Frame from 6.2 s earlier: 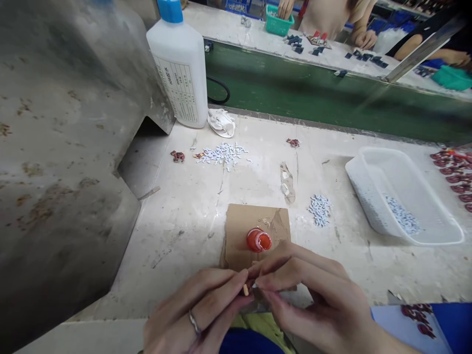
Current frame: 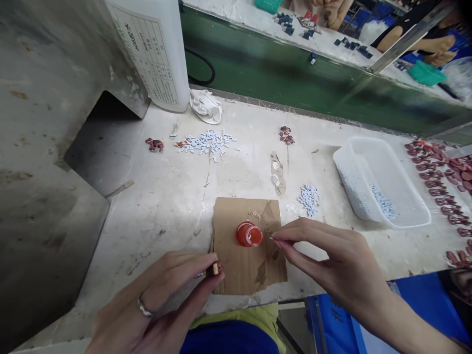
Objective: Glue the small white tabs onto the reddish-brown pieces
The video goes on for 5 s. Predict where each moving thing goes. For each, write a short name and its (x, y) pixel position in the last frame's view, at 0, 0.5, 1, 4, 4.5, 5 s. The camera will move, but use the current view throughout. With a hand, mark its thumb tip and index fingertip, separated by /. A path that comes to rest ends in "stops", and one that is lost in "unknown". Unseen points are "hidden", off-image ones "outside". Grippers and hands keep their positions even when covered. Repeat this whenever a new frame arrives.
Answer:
reddish-brown piece: (215, 268) (218, 262) (242, 272) (284, 148) stops
small white tab: (271, 238) (260, 236) (255, 268) hidden hidden hidden
left hand: (212, 271)/(218, 264) (210, 270)/(217, 259) (242, 281)/(246, 270) unknown
right hand: (282, 242)/(274, 245) (274, 240)/(261, 242) (263, 272)/(265, 283) (276, 240)/(265, 244) (276, 240)/(270, 242) (276, 239)/(266, 243)

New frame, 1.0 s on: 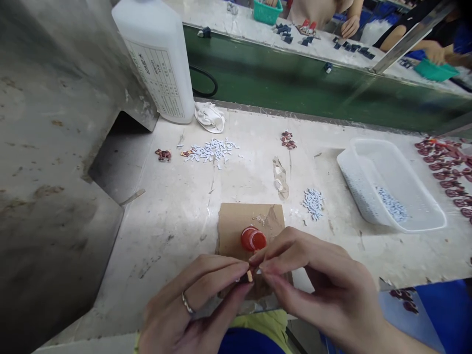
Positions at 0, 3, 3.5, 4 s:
reddish-brown piece: (247, 276) (284, 154) stops
right hand: (267, 276)/(267, 286) (279, 245)/(269, 248) (280, 244)/(274, 247) (280, 243)/(270, 248)

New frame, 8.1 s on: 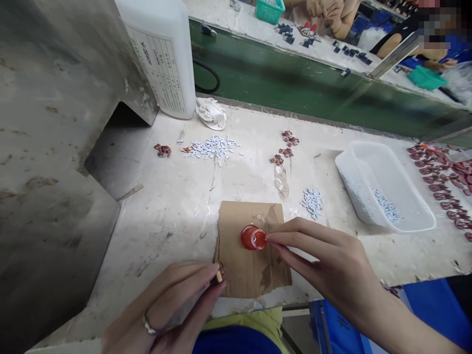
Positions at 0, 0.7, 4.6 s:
reddish-brown piece: (218, 275) (253, 276) (272, 139)
small white tab: (265, 239) (266, 268) hidden
left hand: (214, 288)/(220, 278) (244, 284)/(251, 272) (240, 298)/(251, 285)
right hand: (278, 244)/(267, 245) (274, 270)/(272, 279) (263, 288)/(264, 304)

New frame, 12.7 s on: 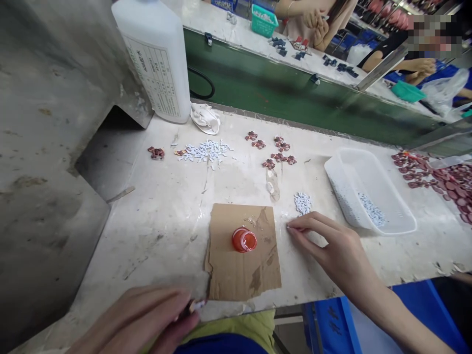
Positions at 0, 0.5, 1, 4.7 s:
reddish-brown piece: hidden (203, 272) (207, 274) (298, 149)
small white tab: (288, 226) (255, 240) (258, 241) hidden
right hand: (295, 229)/(291, 232) (268, 245)/(255, 245) (271, 245)/(260, 247) (310, 245)/(301, 238)

